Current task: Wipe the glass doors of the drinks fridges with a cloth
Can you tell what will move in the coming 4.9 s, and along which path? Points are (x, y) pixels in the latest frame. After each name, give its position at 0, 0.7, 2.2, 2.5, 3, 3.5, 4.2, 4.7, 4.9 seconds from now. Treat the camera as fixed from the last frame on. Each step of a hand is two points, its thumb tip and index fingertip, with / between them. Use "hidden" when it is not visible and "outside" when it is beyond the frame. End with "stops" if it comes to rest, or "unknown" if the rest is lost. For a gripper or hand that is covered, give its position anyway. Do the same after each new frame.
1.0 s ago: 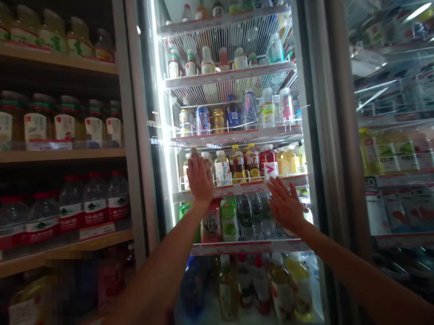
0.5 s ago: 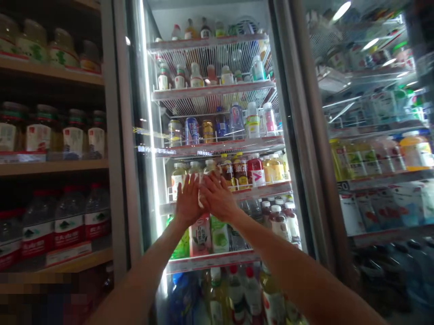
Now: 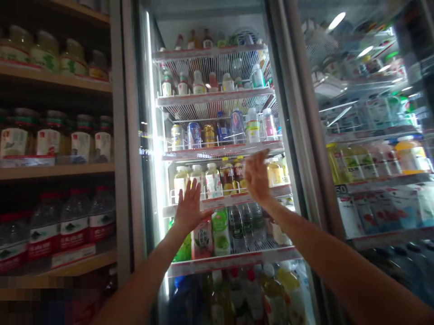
small brownish cloth: (244, 176) (292, 166) (265, 216) (247, 230) (278, 222) (305, 245) (306, 238) (276, 222) (283, 214)
left hand: (213, 208)/(199, 183) (213, 207)/(200, 184) (222, 238)/(214, 217) (221, 240)/(214, 219) (224, 251)/(221, 230) (230, 258)/(225, 236) (227, 257)/(226, 236) (226, 258)/(225, 238) (223, 246)/(220, 227)

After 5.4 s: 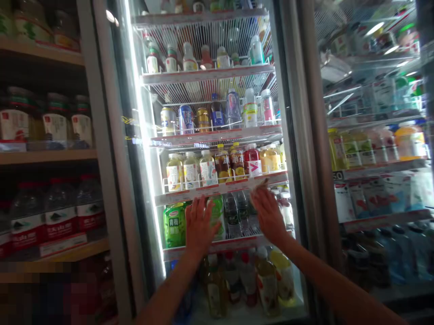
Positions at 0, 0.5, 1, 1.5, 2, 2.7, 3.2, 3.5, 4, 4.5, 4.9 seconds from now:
small brownish cloth: (260, 193) (257, 181) (281, 147) (241, 143) (242, 130) (211, 131) (213, 135) (177, 143) (203, 150) (202, 156) (197, 168)
left hand: (217, 219)/(211, 201) (210, 202)/(202, 183) (207, 188)/(196, 170) (202, 172)/(194, 155) (193, 166)/(184, 150) (202, 159)/(199, 141) (213, 149)/(214, 136) (193, 152)/(187, 140) (201, 162)/(197, 147) (207, 173)/(205, 158) (204, 187)/(202, 170)
right hand: (265, 209)/(258, 195) (262, 193)/(252, 181) (267, 166)/(265, 149) (251, 154)/(241, 142) (246, 140)/(236, 129) (216, 147)/(207, 126) (254, 157)/(252, 143) (251, 159)/(252, 143) (252, 160)/(252, 144) stops

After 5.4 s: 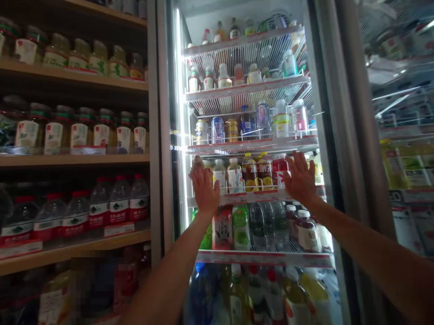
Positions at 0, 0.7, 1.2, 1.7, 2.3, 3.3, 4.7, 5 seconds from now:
small brownish cloth: (199, 168) (202, 184) (197, 200) (247, 226) (229, 232) (267, 228) (283, 191) (291, 190)
left hand: (225, 187)/(218, 171) (227, 202)/(223, 186) (215, 217)/(210, 201) (242, 239)/(245, 223) (223, 250)/(233, 242) (261, 245)/(267, 231) (243, 218)/(232, 195) (243, 217)/(232, 195)
right hand: (283, 173)/(286, 157) (271, 195)/(270, 179) (257, 206)/(253, 190) (266, 217)/(263, 200) (278, 234)/(268, 217) (295, 241)/(286, 224) (285, 200)/(275, 190) (284, 204)/(286, 184)

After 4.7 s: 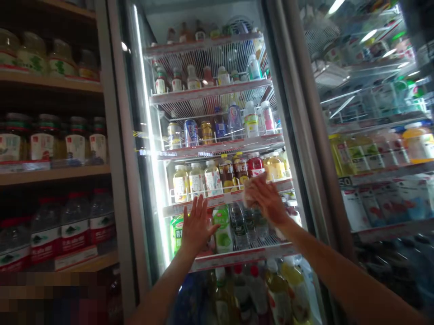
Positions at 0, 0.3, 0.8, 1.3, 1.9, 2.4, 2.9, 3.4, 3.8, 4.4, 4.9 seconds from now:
small brownish cloth: (255, 188) (262, 186) (258, 208) (264, 211) (285, 220) (277, 245) (264, 257) (288, 247) (275, 247) (259, 230) (261, 227)
left hand: (220, 220)/(207, 198) (220, 219)/(207, 198) (220, 220)/(208, 200) (224, 239)/(218, 218) (225, 248)/(219, 227) (226, 249)/(219, 228) (227, 254)/(220, 233) (224, 258)/(220, 236) stops
right hand: (257, 197)/(248, 188) (257, 200)/(256, 182) (264, 216)/(256, 203) (264, 226)/(257, 213) (285, 235)/(281, 219) (283, 253)/(275, 238) (273, 274)/(259, 263) (285, 263)/(277, 248) (276, 262)/(265, 249) (265, 243)/(258, 228) (264, 240)/(256, 226)

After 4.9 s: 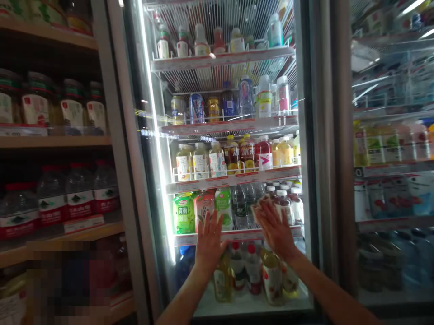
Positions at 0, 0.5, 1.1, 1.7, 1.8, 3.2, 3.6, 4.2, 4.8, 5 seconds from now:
small brownish cloth: (263, 209) (291, 193) (256, 197) (297, 190) (251, 201) (306, 162) (295, 160) (257, 163) (270, 129) (286, 121)
left hand: (223, 234)/(222, 214) (223, 235)/(222, 215) (223, 218)/(217, 196) (222, 218)/(216, 197) (222, 218)/(216, 197) (213, 200)/(208, 182) (218, 187)/(211, 168) (214, 183)/(206, 165) (212, 161)/(203, 143) (214, 161)/(207, 142)
right hand: (265, 220)/(259, 207) (276, 208)/(277, 193) (262, 209)/(257, 194) (281, 197)/(290, 182) (259, 209)/(252, 196) (283, 171)/(285, 154) (277, 169)/(281, 152) (259, 170)/(251, 158) (264, 139)/(264, 125) (271, 132)/(270, 118)

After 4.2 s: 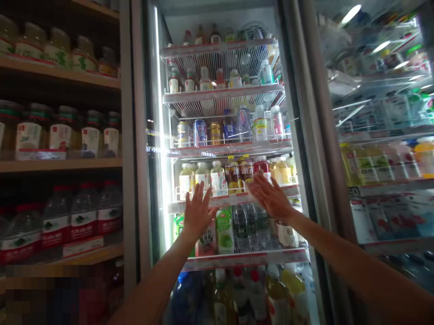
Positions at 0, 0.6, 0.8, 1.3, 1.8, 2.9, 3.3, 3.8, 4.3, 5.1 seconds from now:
small brownish cloth: (257, 183) (266, 152) (281, 145) (272, 139) (243, 152) (230, 198) (229, 195) (244, 189) (231, 186) (221, 184)
left hand: (216, 203)/(209, 186) (214, 182)/(206, 165) (216, 182)/(209, 164) (212, 181)/(202, 163) (212, 188)/(203, 169) (211, 196)/(204, 175) (217, 202)/(214, 183) (246, 199)/(246, 184) (237, 200)/(236, 185) (230, 199)/(232, 185)
right hand: (259, 190)/(250, 178) (262, 161)/(261, 149) (268, 155)/(267, 143) (257, 149)/(258, 136) (240, 162)/(239, 151) (238, 203)/(229, 192) (232, 210)/(221, 196) (266, 202)/(265, 186) stops

